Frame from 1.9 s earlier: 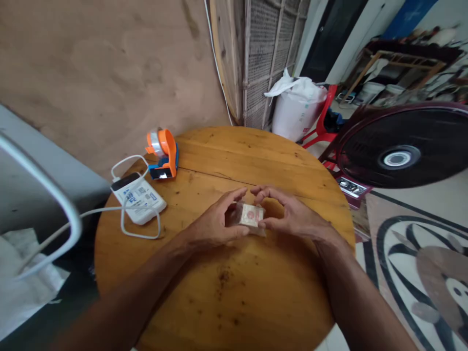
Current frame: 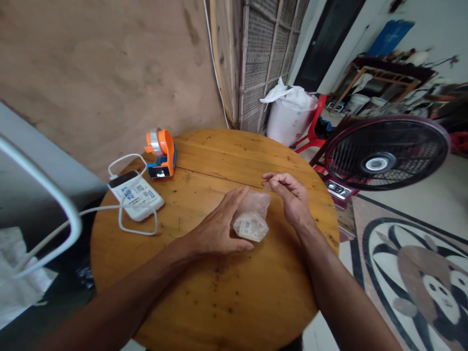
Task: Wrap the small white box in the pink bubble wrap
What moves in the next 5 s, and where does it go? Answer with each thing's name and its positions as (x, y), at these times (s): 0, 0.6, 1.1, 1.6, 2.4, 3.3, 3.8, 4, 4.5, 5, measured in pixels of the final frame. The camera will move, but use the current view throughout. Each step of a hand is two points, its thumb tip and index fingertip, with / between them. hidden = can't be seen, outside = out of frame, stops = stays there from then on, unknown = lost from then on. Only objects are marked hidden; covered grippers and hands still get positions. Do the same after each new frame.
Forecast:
pink bubble wrap sheet: (252, 216) (255, 223) (252, 227) (248, 226) (254, 215) (252, 217) (247, 209) stops
left hand: (251, 246)/(249, 187) (249, 247)/(243, 237) (248, 217)/(256, 214) (249, 213)/(252, 197) (242, 203)/(243, 190) (245, 205)/(236, 206) (215, 184)/(210, 189) (216, 183)/(215, 188) (221, 193)/(227, 186) (225, 214)/(237, 199)
right hand: (272, 181)/(272, 186) (277, 177)/(277, 181) (278, 177)/(277, 180) (281, 177)/(280, 183) (276, 183)/(278, 193) (264, 190)/(255, 191) (276, 179)/(277, 189) (278, 179)/(281, 189) (277, 179)/(277, 185) (277, 181)/(278, 181)

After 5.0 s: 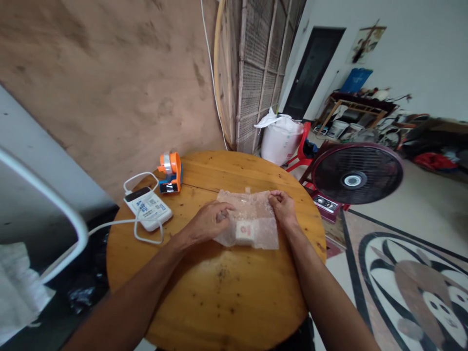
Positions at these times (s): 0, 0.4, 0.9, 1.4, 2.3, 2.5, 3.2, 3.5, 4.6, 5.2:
small white box with red logo: (245, 232) (245, 232) (245, 232) (245, 232) (245, 232) (245, 232) (245, 232) (243, 233) (292, 225) (292, 225)
pink bubble wrap sheet: (247, 218) (244, 223) (247, 224) (244, 232) (235, 236) (233, 236) (239, 242) (236, 241) (228, 236) (236, 231)
left hand: (226, 222)/(236, 210) (229, 230)/(237, 227) (237, 251)/(236, 200) (228, 210)/(234, 200) unknown
right hand: (269, 195)/(271, 195) (269, 196)/(270, 195) (269, 196)/(270, 195) (263, 194)/(256, 192) unknown

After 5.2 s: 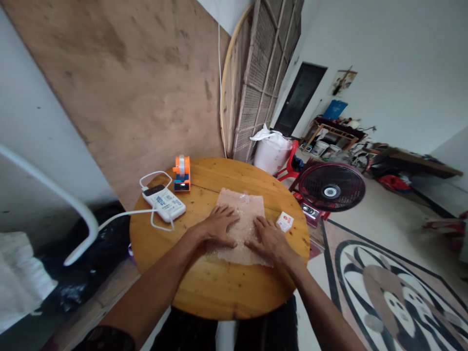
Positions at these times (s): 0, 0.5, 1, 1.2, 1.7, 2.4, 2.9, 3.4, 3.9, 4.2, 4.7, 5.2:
small white box with red logo: (284, 222) (284, 222) (284, 222) (284, 222) (284, 222) (284, 222) (284, 222) (285, 222) (286, 223) (276, 205) (249, 211) (246, 215)
left hand: (234, 248)/(239, 218) (238, 238)/(244, 223) (238, 239)/(246, 222) (239, 245)/(245, 223) (238, 244)/(244, 223) (251, 264)/(260, 239) (251, 266)/(258, 241) (250, 266)/(258, 240) (250, 265)/(257, 241) (250, 266)/(257, 242) (249, 264)/(257, 242) (229, 225)/(233, 227)
right hand: (247, 242)/(253, 224) (246, 236)/(255, 220) (255, 231)/(256, 222) (255, 231)/(257, 222) (257, 231)/(258, 223) (262, 231)/(259, 222) (270, 229)/(265, 222) unknown

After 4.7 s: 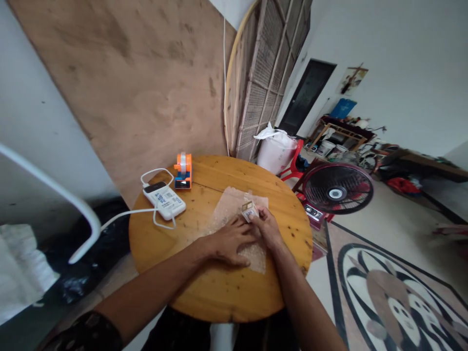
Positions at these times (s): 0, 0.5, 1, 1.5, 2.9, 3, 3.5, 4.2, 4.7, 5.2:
small white box with red logo: (249, 212) (247, 216) (244, 220) stops
pink bubble wrap sheet: (239, 228) (239, 228) (239, 228) (239, 228) (239, 228) (239, 228) (239, 228) (240, 227) (246, 217) (248, 214)
left hand: (248, 266)/(257, 244) (229, 225)/(233, 227) (230, 225)/(238, 217) (236, 226)/(245, 215) (235, 227)/(244, 217) (235, 227)/(244, 217) (230, 222)/(239, 198) (226, 259)/(228, 258) (234, 229)/(236, 231) (239, 209)/(239, 212)
right hand: (249, 217)/(251, 209) (246, 224)/(249, 213) (245, 229)/(246, 210) (247, 229)/(247, 210) (247, 232)/(246, 212) (247, 232)/(246, 212) (257, 215)/(253, 206) (260, 213)/(256, 206) (266, 208)/(257, 206) (279, 204)/(262, 202)

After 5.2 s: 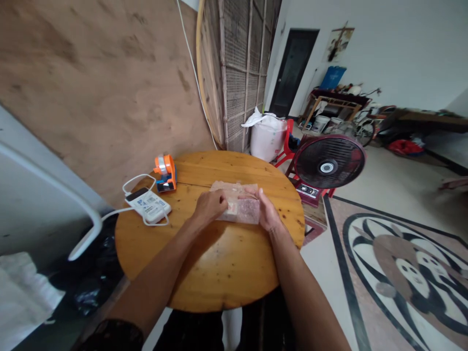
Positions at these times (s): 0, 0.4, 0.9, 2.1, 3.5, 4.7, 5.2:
left hand: (223, 200)/(224, 203) (221, 201)/(224, 202) (228, 204)/(229, 204) (228, 206)/(229, 208) (229, 205)/(229, 208) (196, 173)/(218, 171) (194, 172)/(219, 171)
right hand: (259, 188)/(246, 189) (242, 205)/(243, 200) (242, 206)/(243, 201) (245, 211)/(237, 210) (233, 208)/(230, 210) stops

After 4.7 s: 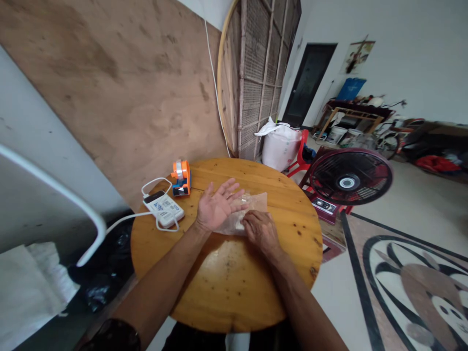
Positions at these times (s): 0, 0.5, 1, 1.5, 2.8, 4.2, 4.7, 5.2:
pink bubble wrap sheet: (242, 214) (242, 214) (242, 214) (240, 214) (238, 212) (242, 213) (248, 208) (247, 204)
left hand: (213, 181)/(234, 181) (211, 181)/(236, 181) (212, 181)/(237, 182) (212, 182)/(236, 184) (226, 186)/(233, 201) (237, 220)/(236, 223) (242, 224)/(245, 225) (243, 223)/(244, 223)

